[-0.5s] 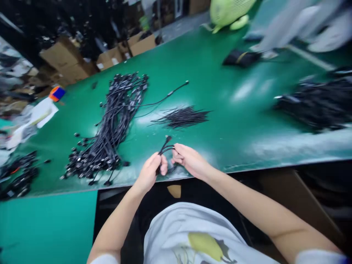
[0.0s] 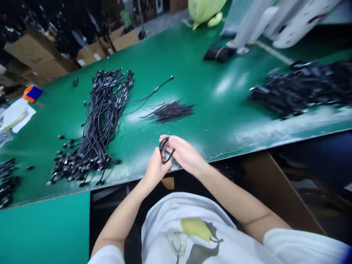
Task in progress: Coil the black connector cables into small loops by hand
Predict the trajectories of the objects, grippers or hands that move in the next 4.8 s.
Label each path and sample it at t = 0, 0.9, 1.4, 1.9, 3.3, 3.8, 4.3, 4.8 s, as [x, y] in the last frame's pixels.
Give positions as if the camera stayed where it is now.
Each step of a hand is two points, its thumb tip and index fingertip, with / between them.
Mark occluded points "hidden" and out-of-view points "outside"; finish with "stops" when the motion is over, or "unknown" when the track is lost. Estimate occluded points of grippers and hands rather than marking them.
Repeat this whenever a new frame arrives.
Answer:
black connector cable: [165, 150] [175, 155] [178, 161] [173, 153] [163, 169] [164, 157] [164, 144] [167, 145]
left hand: [173, 160]/[164, 155] [176, 153]/[179, 161] [182, 158]/[181, 167] [175, 157]/[173, 166] [172, 156]/[170, 159] [165, 150]/[167, 152] [171, 154]/[176, 154] [164, 148]/[166, 147]
right hand: [169, 139]/[161, 141] [171, 118]/[169, 130] [178, 128]/[169, 142] [194, 104]/[193, 106] unknown

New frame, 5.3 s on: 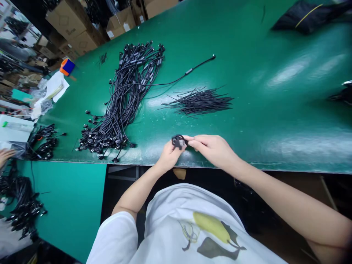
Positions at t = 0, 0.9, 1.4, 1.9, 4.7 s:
black connector cable: [169, 83] [169, 83] [170, 84] [145, 104] [152, 130]
left hand: [187, 145]/[191, 143] [125, 115]/[126, 108] [96, 106]/[98, 106] [101, 145]/[109, 145] [124, 148]/[128, 146]

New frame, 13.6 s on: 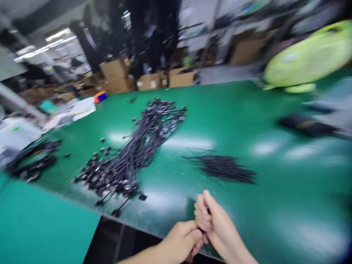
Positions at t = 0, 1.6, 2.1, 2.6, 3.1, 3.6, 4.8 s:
black connector cable: [202, 229] [208, 222] [214, 211] [208, 237] [210, 234] [209, 217] [213, 223]
left hand: [206, 228]/[203, 241] [218, 234]/[206, 219] [209, 221]/[205, 205] [221, 250]/[211, 237] [211, 246]/[212, 239] [209, 232]/[216, 238] [216, 239]/[215, 227]

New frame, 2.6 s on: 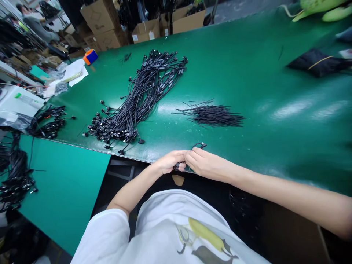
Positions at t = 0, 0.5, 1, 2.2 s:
black connector cable: [188, 155] [190, 156] [191, 145] [193, 147]
left hand: [194, 158]/[191, 158] [190, 161]/[192, 158] [189, 152]/[193, 155] [192, 153]/[194, 149]
right hand: [191, 161]/[191, 158] [193, 157]/[197, 157] [194, 143]/[195, 151] [194, 149]/[194, 159]

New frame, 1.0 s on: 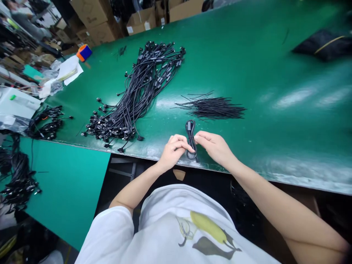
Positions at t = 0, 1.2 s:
right hand: [194, 137]/[195, 146] [194, 143]/[195, 154]

